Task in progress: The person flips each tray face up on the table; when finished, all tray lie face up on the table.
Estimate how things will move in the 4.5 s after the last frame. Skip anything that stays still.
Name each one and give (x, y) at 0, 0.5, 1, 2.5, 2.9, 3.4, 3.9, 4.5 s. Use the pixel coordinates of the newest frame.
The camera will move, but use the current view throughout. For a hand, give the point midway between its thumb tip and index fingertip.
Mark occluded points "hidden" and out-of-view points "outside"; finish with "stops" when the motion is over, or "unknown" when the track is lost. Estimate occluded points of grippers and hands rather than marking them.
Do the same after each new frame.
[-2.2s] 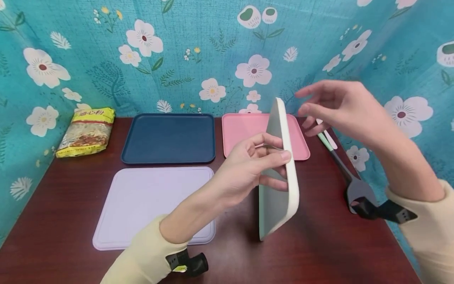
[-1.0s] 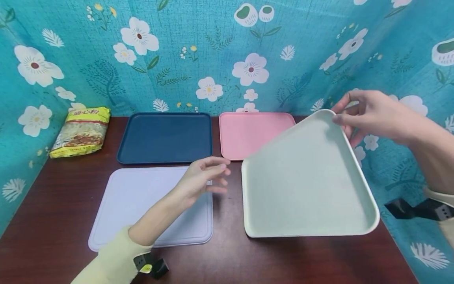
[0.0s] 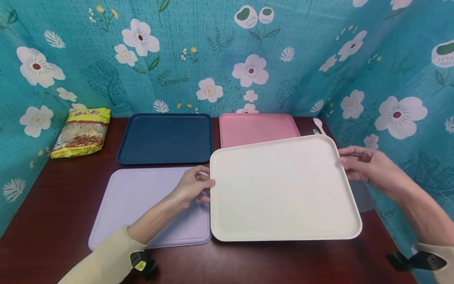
cream tray: (282, 192) (277, 197) stops
left hand: (218, 179) (225, 179) (229, 184) (228, 178) (228, 183) (198, 184) (124, 200) (95, 219)
right hand: (341, 159) (327, 182) (325, 185) (324, 187) (328, 187) (308, 194) (233, 211) (212, 213)

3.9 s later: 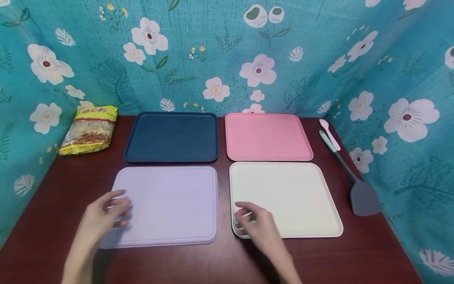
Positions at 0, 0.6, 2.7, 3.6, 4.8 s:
lavender tray: (160, 205) (160, 205) (134, 196) (145, 184) (206, 187)
left hand: (131, 198) (102, 217) (67, 189) (108, 164) (221, 163)
right hand: (240, 212) (218, 213) (206, 213) (198, 211) (216, 109)

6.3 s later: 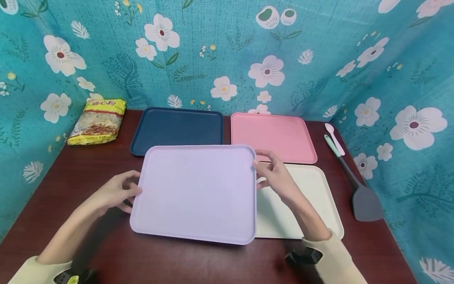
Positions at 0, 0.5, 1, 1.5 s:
lavender tray: (196, 192) (172, 193) (170, 196) hidden
left hand: (147, 186) (124, 190) (122, 192) unknown
right hand: (257, 159) (232, 182) (228, 184) unknown

